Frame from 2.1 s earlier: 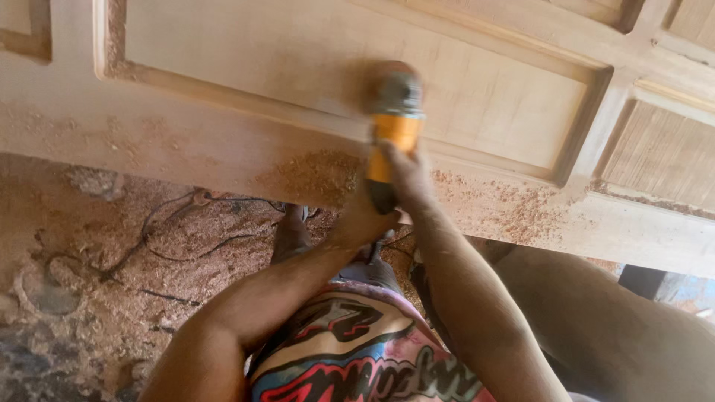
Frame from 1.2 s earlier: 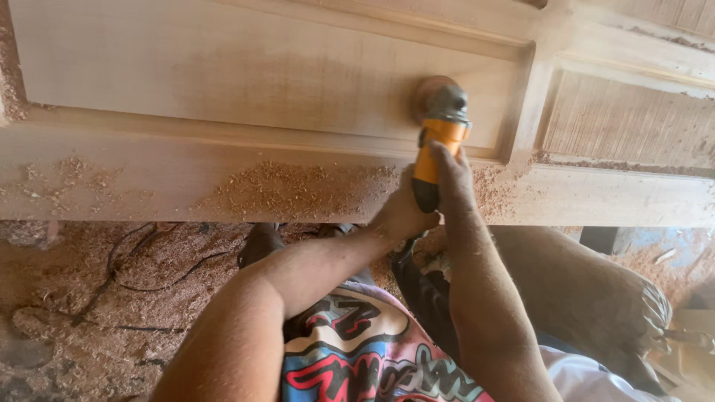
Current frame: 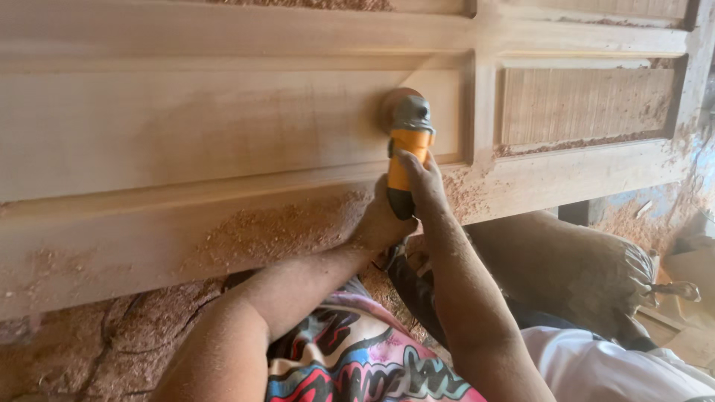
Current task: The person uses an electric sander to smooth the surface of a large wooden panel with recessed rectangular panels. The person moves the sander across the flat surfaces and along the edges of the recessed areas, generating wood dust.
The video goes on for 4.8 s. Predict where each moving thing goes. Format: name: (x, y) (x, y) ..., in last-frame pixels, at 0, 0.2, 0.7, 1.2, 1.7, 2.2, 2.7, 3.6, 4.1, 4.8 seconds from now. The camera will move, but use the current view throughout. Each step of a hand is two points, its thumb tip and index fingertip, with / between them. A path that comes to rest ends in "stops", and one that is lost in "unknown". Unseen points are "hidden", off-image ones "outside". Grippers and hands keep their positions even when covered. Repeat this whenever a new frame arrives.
orange and black corded disc sander: (409, 146) (414, 137) (222, 149) (398, 132) (211, 160) (396, 123) (220, 150) (427, 111) (314, 126) (340, 132)
left hand: (413, 219)/(389, 174) (407, 210)/(389, 164) (289, 208)/(248, 182) (397, 206)/(377, 163) (284, 213)/(242, 186) (401, 199)/(375, 153) (271, 208)/(244, 179) (434, 183)/(405, 139) (371, 188)/(346, 165) (380, 199)/(341, 161)
right hand: (402, 152)/(404, 145) (403, 142)/(403, 138) (213, 168)/(230, 148) (390, 139)/(394, 134) (210, 178)/(226, 159) (390, 129)/(392, 122) (215, 160)/(229, 143) (421, 115)/(420, 111) (315, 138)/(322, 124) (340, 143)/(347, 128)

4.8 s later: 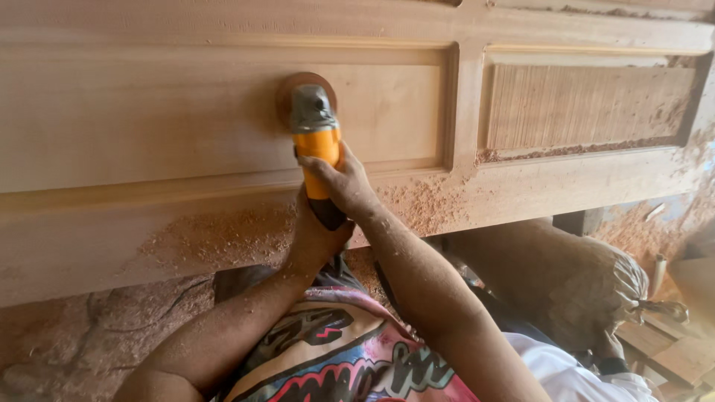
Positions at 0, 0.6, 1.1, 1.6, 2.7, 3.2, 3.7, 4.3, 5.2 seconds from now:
orange and black corded disc sander: (317, 145) (313, 146) (397, 151) (202, 197) (358, 173) (289, 172) (378, 170) (290, 180) (233, 204)
left hand: (358, 215)/(319, 174) (348, 216)/(319, 172) (398, 230)/(379, 177) (263, 252)/(234, 225) (379, 250)/(349, 201) (328, 245)/(297, 208) (386, 251)/(363, 199) (335, 250)/(298, 208) (286, 269)/(251, 234)
right hand: (316, 158)/(328, 139) (307, 159)/(322, 142) (389, 157)/(391, 148) (193, 212)/(213, 188) (352, 186)/(362, 171) (283, 189)/(296, 171) (371, 180)/(381, 169) (286, 196)/(302, 176) (220, 226)/(234, 198)

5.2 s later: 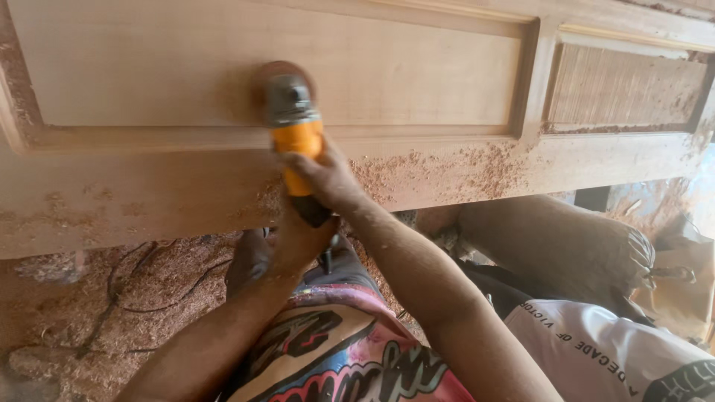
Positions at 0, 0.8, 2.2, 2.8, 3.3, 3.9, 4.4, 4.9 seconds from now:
orange and black corded disc sander: (297, 138) (453, 122) (380, 150) (185, 156) (314, 149) (347, 125) (271, 103) (480, 95)
left hand: (342, 210)/(307, 174) (462, 194)/(447, 150) (386, 233)/(366, 175) (265, 227)/(223, 196) (348, 224)/(318, 174) (349, 202)/(329, 152) (325, 178)/(276, 138) (478, 170)/(456, 120)
right hand: (290, 155)/(297, 134) (447, 128)/(447, 123) (374, 158)/(383, 150) (190, 177)/(212, 154) (314, 161)/(322, 146) (338, 132)/(342, 122) (261, 111)/(269, 101) (476, 99)/(471, 98)

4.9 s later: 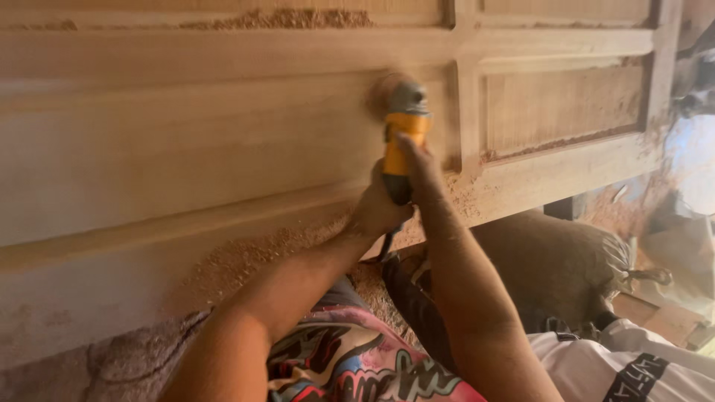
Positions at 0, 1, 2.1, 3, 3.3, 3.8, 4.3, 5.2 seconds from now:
orange and black corded disc sander: (403, 134) (313, 147) (253, 191) (325, 188) (202, 215) (267, 201) (154, 206) (370, 138)
left hand: (411, 206)/(386, 161) (350, 213)/(310, 175) (317, 249)/(283, 220) (340, 268)/(314, 214) (243, 289)/(204, 248) (298, 279)/(266, 233) (236, 257)/(211, 238) (370, 209)/(350, 165)
right hand: (401, 138)/(400, 134) (306, 155)/(312, 146) (247, 207)/(258, 184) (324, 196)/(327, 184) (190, 228)/(206, 207) (263, 211)/(276, 200) (154, 220)/(179, 197) (368, 137)/(366, 130)

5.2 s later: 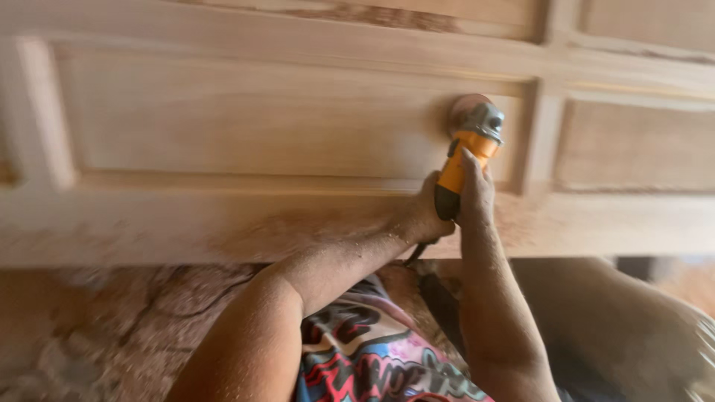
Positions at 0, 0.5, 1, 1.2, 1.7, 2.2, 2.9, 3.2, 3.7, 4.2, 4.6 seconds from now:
orange and black corded disc sander: (468, 154) (275, 151) (500, 183) (458, 185) (244, 193) (426, 205) (313, 194) (362, 188) (346, 188) (462, 153) (544, 138)
left hand: (452, 222)/(441, 175) (338, 219)/(315, 196) (487, 246)/(478, 205) (441, 255)/(435, 210) (290, 258)/(267, 224) (415, 282)/(405, 232) (338, 264)/(299, 220) (386, 266)/(349, 216) (380, 255)/(352, 212) (476, 225)/(440, 176) (527, 211)/(510, 157)
right hand: (466, 152)/(464, 146) (272, 167)/(291, 152) (495, 181)/(490, 180) (453, 187)/(450, 178) (233, 202)/(253, 186) (421, 207)/(422, 199) (297, 201)/(309, 187) (359, 197)/(365, 183) (344, 196)/(355, 183) (459, 153)/(453, 149) (537, 139)/(529, 136)

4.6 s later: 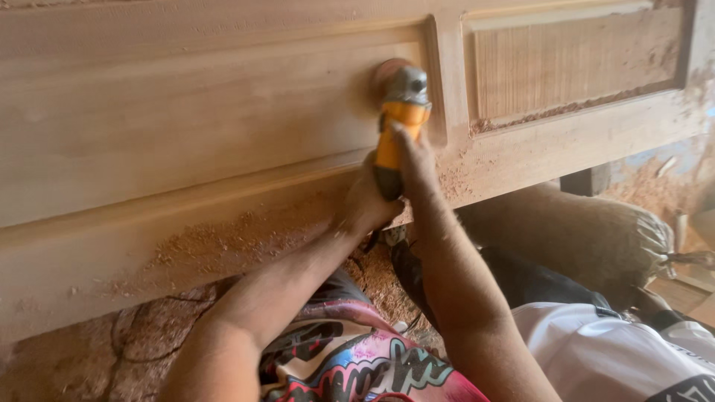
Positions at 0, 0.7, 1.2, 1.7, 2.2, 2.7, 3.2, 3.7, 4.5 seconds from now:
orange and black corded disc sander: (400, 124) (376, 120) (375, 83) (368, 90) (375, 124) (207, 194) (338, 176) (413, 181) (409, 175)
left hand: (401, 202)/(375, 151) (392, 187)/(368, 140) (397, 155)/(370, 117) (397, 160)/(372, 120) (394, 191)/(380, 146) (256, 266)/(225, 228) (361, 250)/(341, 207) (307, 334)/(291, 284) outside
right hand: (392, 127)/(393, 121) (370, 121)/(369, 118) (368, 85)/(369, 86) (363, 93)/(364, 92) (368, 127)/(372, 125) (196, 207)/(218, 188) (332, 179)/(339, 168) (423, 173)/(411, 160) (431, 170)/(397, 152)

